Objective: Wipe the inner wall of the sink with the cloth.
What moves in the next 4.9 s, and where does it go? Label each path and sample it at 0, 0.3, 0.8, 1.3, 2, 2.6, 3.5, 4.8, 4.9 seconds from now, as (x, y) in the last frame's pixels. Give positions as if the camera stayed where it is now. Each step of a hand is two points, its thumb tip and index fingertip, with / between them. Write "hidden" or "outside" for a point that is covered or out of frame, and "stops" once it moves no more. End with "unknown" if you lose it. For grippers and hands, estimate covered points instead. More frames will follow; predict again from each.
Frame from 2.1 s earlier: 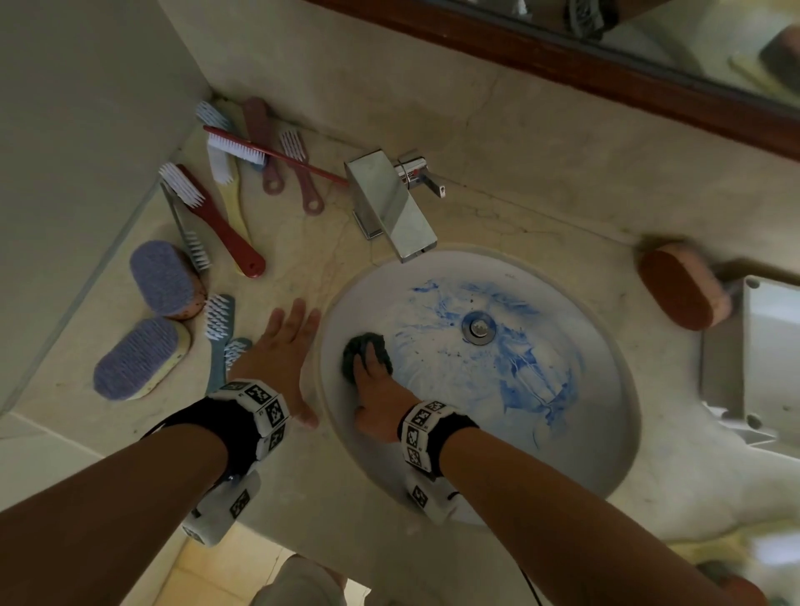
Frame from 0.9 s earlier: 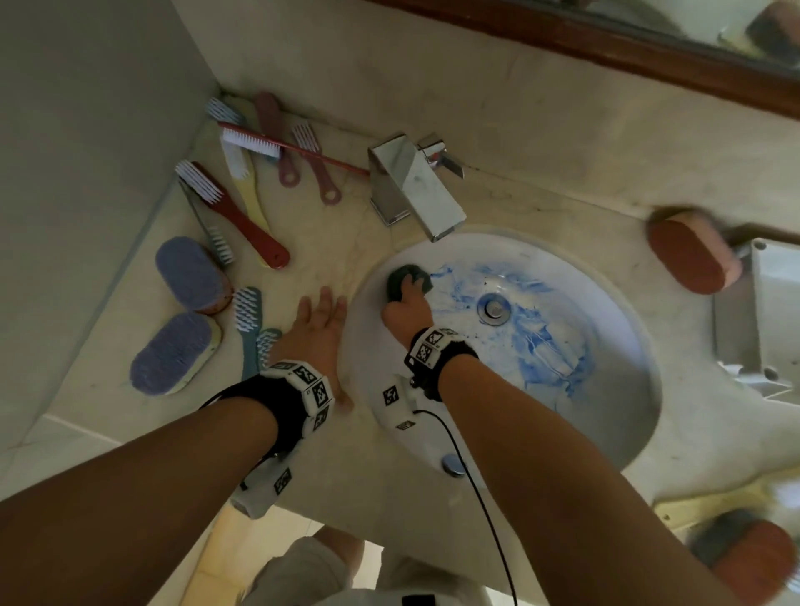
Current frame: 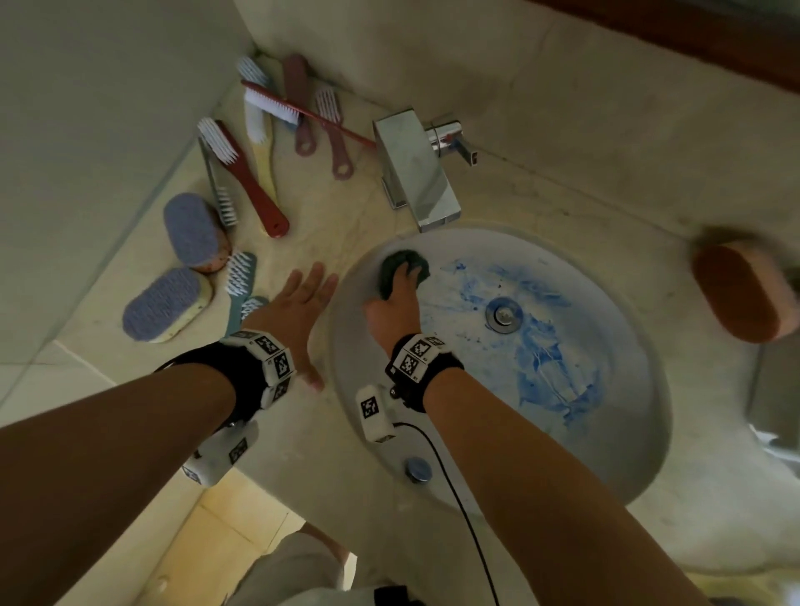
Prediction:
dark green cloth: (401, 271) (437, 263) (438, 263) (438, 266) (411, 300) (409, 312) (406, 362) (419, 393) (414, 388)
left hand: (319, 390)/(329, 276) (318, 392)/(330, 274) (320, 391)/(331, 273) (319, 390)/(332, 274) (318, 391)/(332, 274) (321, 390)/(331, 274) (316, 391)/(331, 274) (316, 351)/(338, 247) (315, 351)/(338, 247)
right hand: (375, 297)/(406, 265) (396, 281)/(439, 261) (401, 274)/(446, 263) (396, 282)/(437, 262) (393, 366)/(398, 303) (403, 372)/(396, 314) (412, 423)/(395, 364) (416, 411)/(423, 395) (408, 413)/(412, 398)

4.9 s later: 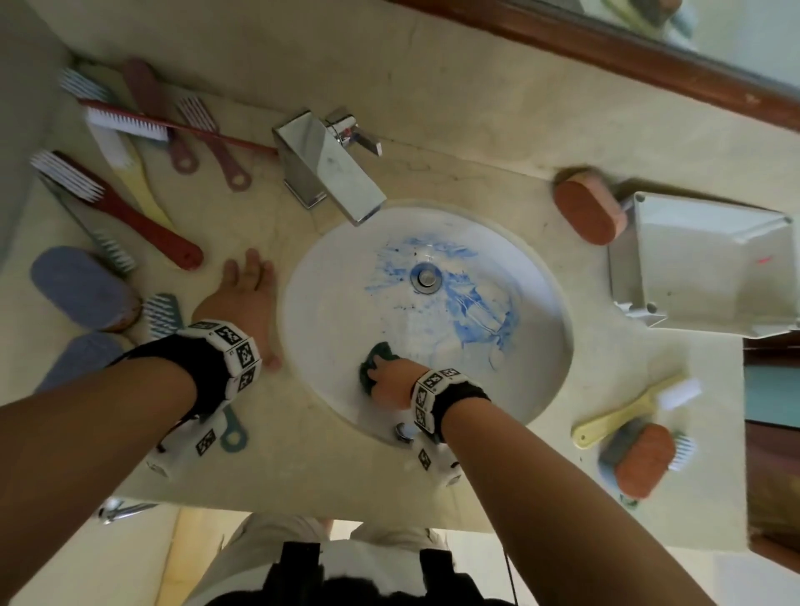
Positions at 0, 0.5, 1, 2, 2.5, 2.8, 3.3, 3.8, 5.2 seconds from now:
dark green cloth: (376, 366) (379, 387) (423, 395) (449, 375) (382, 380) (443, 365) (434, 366) (390, 365) (452, 394)
left hand: (278, 367)/(264, 260) (279, 367)/(266, 257) (276, 368)/(265, 256) (276, 367)/(268, 254) (275, 367)/(268, 253) (276, 367)/(268, 253) (276, 368)/(268, 253) (276, 368)/(269, 251) (402, 380)/(389, 345)
right hand: (380, 389)/(376, 376) (396, 413)/(390, 403) (433, 402)/(425, 394) (459, 382)/(445, 364) (396, 398)/(384, 377) (441, 381)/(434, 365) (442, 391)/(422, 367) (403, 393)/(386, 367) (577, 396)/(583, 298)

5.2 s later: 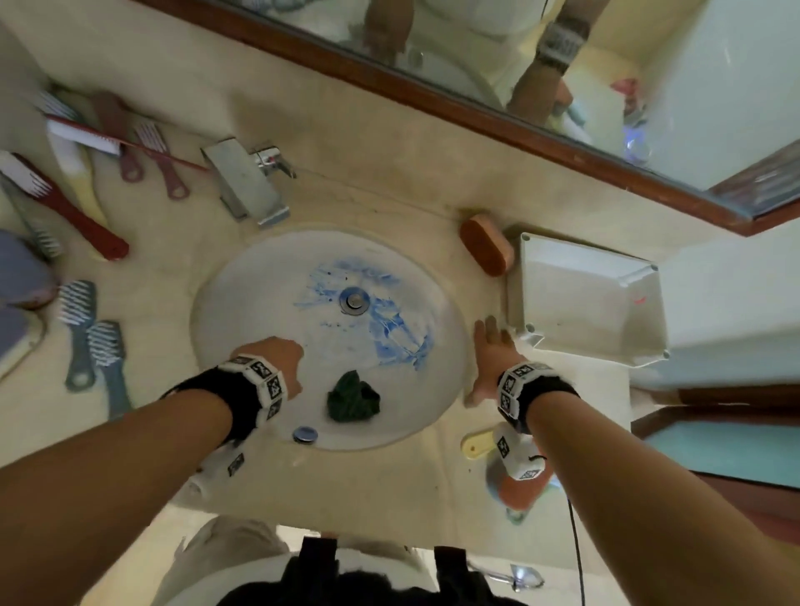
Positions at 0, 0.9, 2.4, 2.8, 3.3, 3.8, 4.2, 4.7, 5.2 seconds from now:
dark green cloth: (352, 399) (376, 387) (419, 389) (421, 392) (430, 375) (432, 367) (435, 368) (434, 360) (437, 360)
left hand: (302, 380)/(300, 349) (376, 402)/(367, 379) (398, 400)/(422, 385) (399, 404)/(429, 390) (418, 384)/(437, 366) (413, 377)/(434, 353) (420, 368)/(437, 357) (432, 380)/(437, 355) (440, 382)/(439, 352)

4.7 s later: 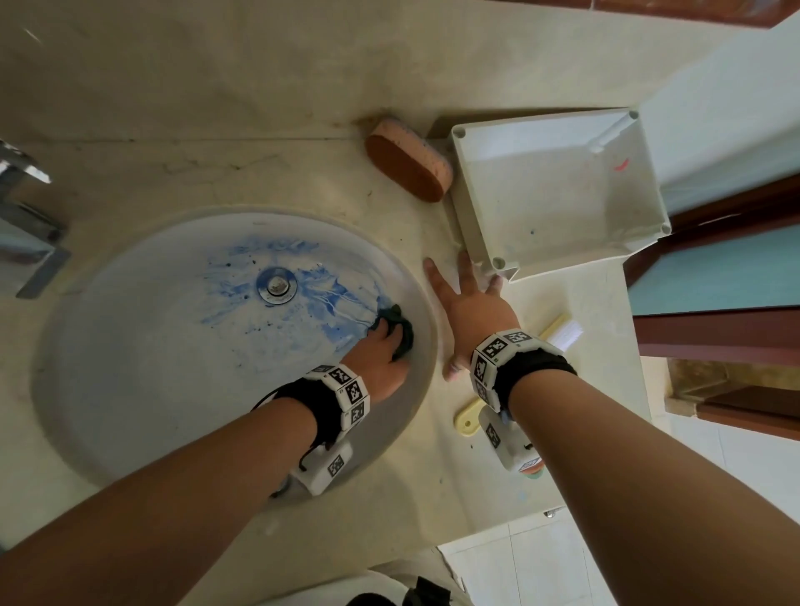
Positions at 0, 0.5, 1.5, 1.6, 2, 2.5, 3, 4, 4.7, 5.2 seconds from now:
dark green cloth: (394, 331) (397, 331) (395, 300) (386, 284) (395, 294) (395, 300) (393, 330) (356, 326) (355, 352) (354, 338)
left hand: (399, 356)/(396, 318) (409, 356)/(398, 316) (411, 324)/(393, 288) (403, 309)/(381, 274) (408, 322)/(391, 282) (406, 334)/(392, 286) (395, 362)/(397, 314) (364, 366)/(367, 317) (356, 396)/(370, 342) (358, 384)/(368, 329)
right hand: (454, 380)/(429, 262) (452, 379)/(428, 262) (451, 378)/(427, 261) (452, 378)/(428, 261) (450, 378)/(428, 261) (452, 379)/(426, 262) (451, 378)/(428, 261) (447, 392)/(434, 279) stops

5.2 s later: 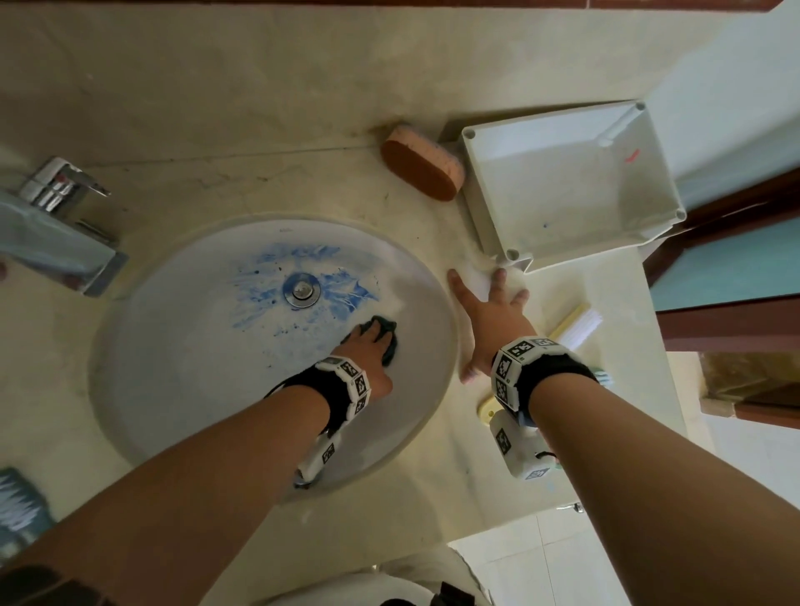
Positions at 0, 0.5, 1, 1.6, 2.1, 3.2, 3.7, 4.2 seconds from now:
dark green cloth: (376, 337) (382, 317) (378, 297) (372, 299) (372, 304) hidden (389, 267) (350, 250)
left hand: (382, 381)/(390, 329) (396, 352)/(391, 305) (403, 331)/(382, 285) (398, 335)/(380, 286) (393, 371)/(385, 313) unknown

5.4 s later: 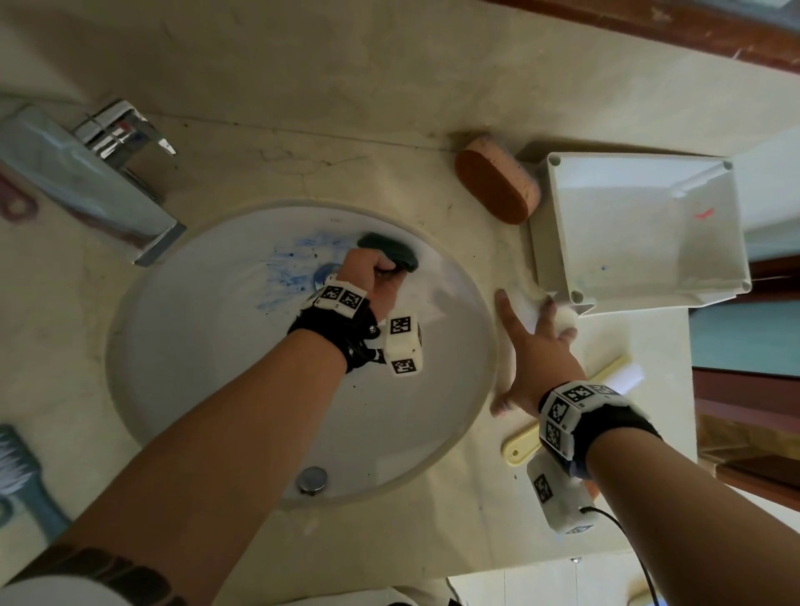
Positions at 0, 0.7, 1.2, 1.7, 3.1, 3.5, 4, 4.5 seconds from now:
dark green cloth: (389, 252) (338, 243) (320, 241) (303, 240) (436, 316) (420, 313) (429, 328) (439, 319)
left hand: (387, 273)/(391, 256) (333, 267)/(334, 246) (315, 265)/(313, 248) (296, 264)/(291, 248) (444, 367)/(441, 305) (440, 355)/(428, 299) (432, 375)/(439, 316) (443, 365)/(443, 305)

